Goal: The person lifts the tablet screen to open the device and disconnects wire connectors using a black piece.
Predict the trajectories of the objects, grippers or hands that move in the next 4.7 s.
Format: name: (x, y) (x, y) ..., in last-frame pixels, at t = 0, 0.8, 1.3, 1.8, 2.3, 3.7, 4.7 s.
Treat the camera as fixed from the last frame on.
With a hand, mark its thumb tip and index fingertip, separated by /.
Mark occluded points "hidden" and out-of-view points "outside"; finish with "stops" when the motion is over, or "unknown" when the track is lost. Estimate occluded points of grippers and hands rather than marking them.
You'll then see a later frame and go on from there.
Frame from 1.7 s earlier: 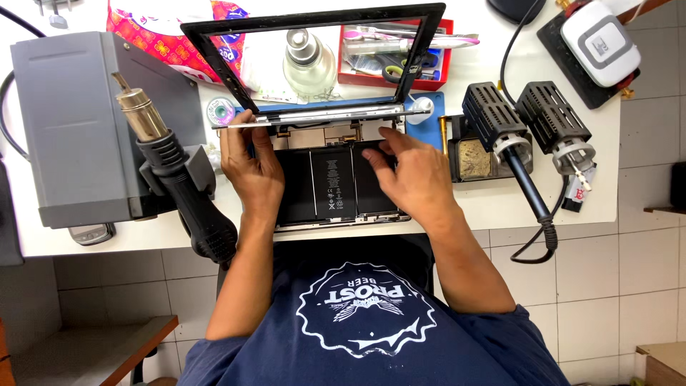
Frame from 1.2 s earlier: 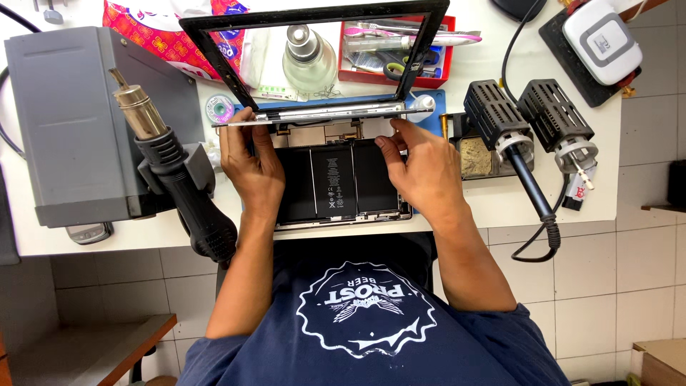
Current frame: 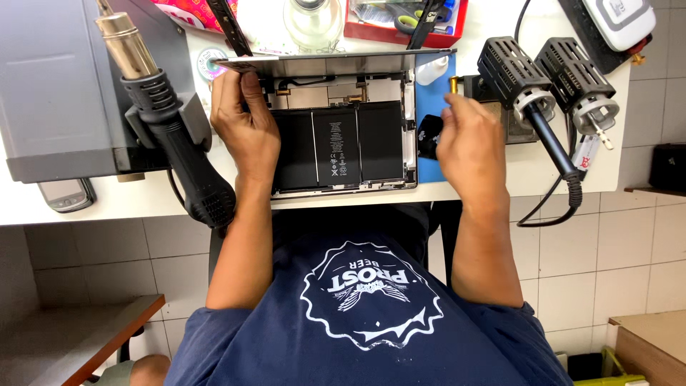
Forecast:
silver-backed tablet LCD screen: (334, 63) (336, 63) (338, 52) (340, 45) (340, 38) (338, 36) (333, 38)
small black plastic pry piece: (430, 136) (408, 135) (340, 135) (318, 110) hidden hidden hidden
left hand: (244, 74)/(255, 82) (238, 75)/(255, 79) (240, 68)/(252, 64) (237, 65)/(252, 67) (238, 64)/(251, 65) stops
right hand: (449, 111)/(442, 99) (413, 127)/(418, 130) (342, 114)/(338, 112) (307, 137)/(315, 94) (318, 115)/(321, 108) (307, 100)/(297, 101) (304, 100)/(295, 98)

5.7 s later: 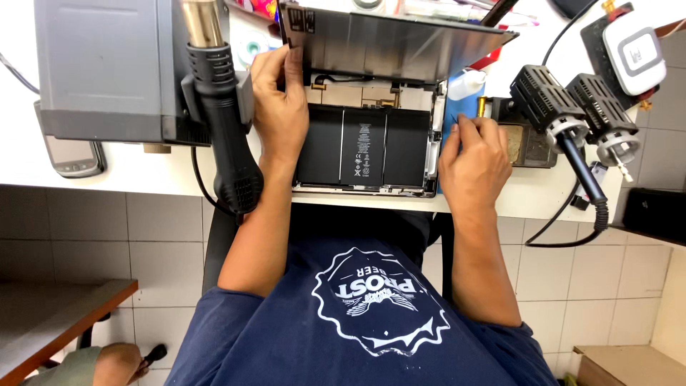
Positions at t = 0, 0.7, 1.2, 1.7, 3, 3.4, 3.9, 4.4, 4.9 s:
silver-backed tablet LCD screen: (388, 47) (390, 47) (396, 45) (397, 40) (395, 36) (395, 36) (397, 34) (388, 34) (387, 34)
left hand: (296, 54)/(299, 51) (298, 55)/(300, 53) (299, 56)/(303, 52) (302, 87)/(296, 80) (314, 90)/(310, 96) (298, 98)/(303, 100) (295, 93)/(304, 93) (312, 93)/(324, 95) (305, 98)/(314, 102)
right hand: (459, 129)/(459, 114) (429, 127)/(456, 109) (493, 45)/(481, 61) (490, 32)/(477, 47) (484, 30)/(475, 54) (487, 32)/(475, 46) (484, 33)/(473, 48) (477, 31)/(469, 52) (479, 32)/(472, 56)

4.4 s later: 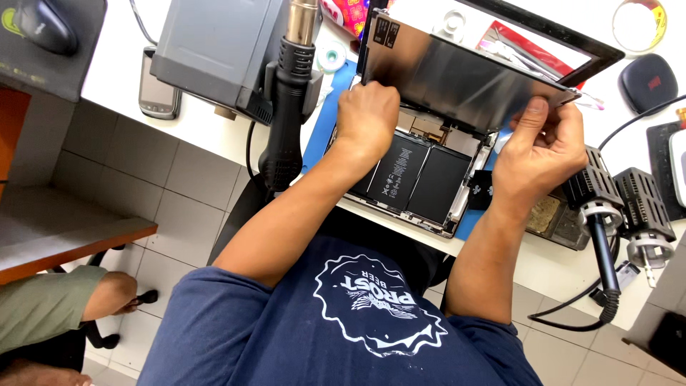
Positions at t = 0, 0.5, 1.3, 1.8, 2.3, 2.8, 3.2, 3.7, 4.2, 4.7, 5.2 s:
left hand: (373, 110)/(383, 115) (365, 112)/(372, 118) (370, 116)/(372, 108) (377, 121)/(380, 103) (381, 123)/(377, 99) (384, 122)/(379, 101) (387, 126)/(376, 100) (383, 130)/(376, 102) (378, 123)/(374, 105) (381, 125)/(375, 99) (370, 105)/(367, 109)

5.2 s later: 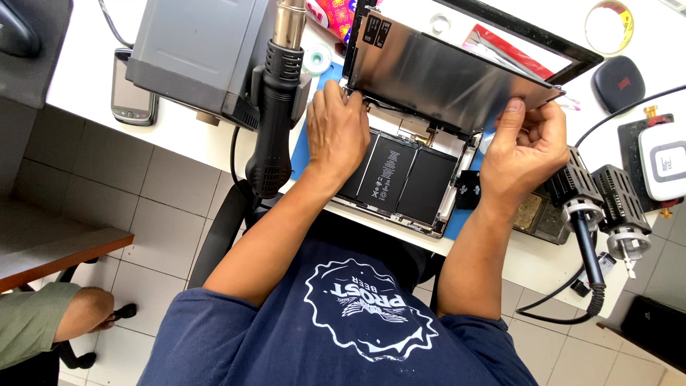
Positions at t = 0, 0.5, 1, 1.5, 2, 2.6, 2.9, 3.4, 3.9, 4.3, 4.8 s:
silver-backed tablet LCD screen: (444, 75) (443, 76) (441, 78) (437, 92) (435, 93) (437, 91) (436, 90) (441, 83) (444, 81) (443, 79) (438, 95)
left hand: (356, 109)/(354, 112) (361, 110)/(359, 117) (360, 112)/(360, 110) (361, 144)/(354, 122) (365, 113)/(360, 107) (369, 115)/(361, 109) (372, 114)/(363, 104) (365, 111)/(360, 109) (356, 107)/(361, 106) (361, 103)/(362, 102) (369, 96)/(345, 94)
right hand: (521, 100)/(516, 112) (520, 100)/(515, 113) (519, 102)/(515, 113) (517, 115)/(515, 124) (515, 114)/(513, 121) (516, 111)/(517, 122) (517, 112)/(517, 123) (518, 110)/(518, 122) (521, 104)/(517, 117) (520, 106)/(516, 120) (519, 114)/(515, 122)

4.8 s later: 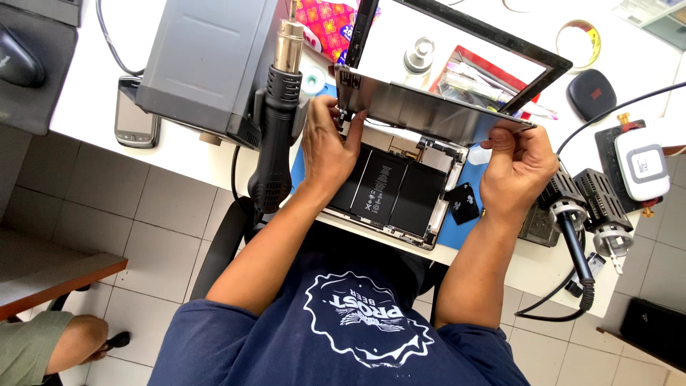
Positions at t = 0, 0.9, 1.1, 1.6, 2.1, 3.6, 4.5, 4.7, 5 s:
silver-backed tablet LCD screen: (427, 108) (426, 113) (424, 112) (429, 118) (424, 123) (529, 190) (530, 186) (525, 180) (526, 182)
left hand: (363, 111)/(340, 110) (353, 107)/(348, 98) (351, 107)/(348, 94) (352, 101)/(341, 77) (383, 93)/(363, 73) (527, 225)/(536, 185) (531, 231)/(531, 186) (540, 238)/(533, 187) (542, 239)/(532, 186)
right hand: (503, 123)/(500, 130) (504, 117)/(503, 122) (492, 125)/(498, 126) (506, 134)/(509, 140) (498, 173)/(504, 178) (525, 288)/(520, 285) (528, 260)/(531, 255) (531, 261)/(535, 255) (538, 269)/(560, 262)

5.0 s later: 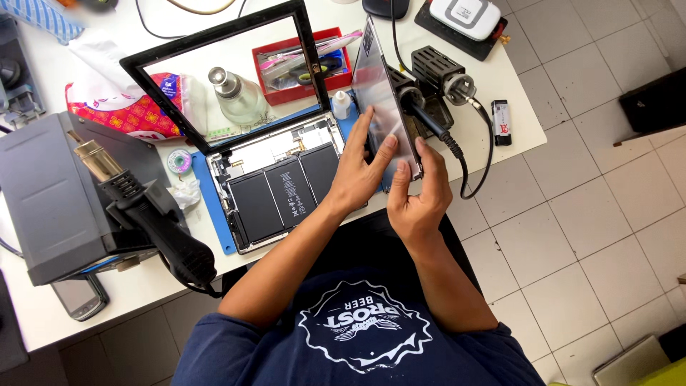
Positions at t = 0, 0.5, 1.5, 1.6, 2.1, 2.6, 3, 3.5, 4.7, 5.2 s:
silver-backed tablet LCD screen: (381, 102) (378, 100) (403, 113) stops
left hand: (395, 136)/(372, 104) (399, 136)/(371, 102) (318, 153)/(306, 123) (291, 163)/(284, 142) (238, 198)/(227, 178) (247, 197)/(224, 178) (244, 195)/(219, 178) (241, 183)/(226, 168) (283, 160)/(283, 159) (282, 157)/(280, 158)
right hand: (404, 160)/(414, 142) (406, 158)/(410, 140) (311, 158)/(311, 137) (300, 164)/(298, 145) (310, 182)/(312, 156) (300, 200)/(305, 163) (305, 191)/(308, 156) (317, 169)/(314, 147) (299, 159)/(298, 150) (297, 158)/(296, 149)

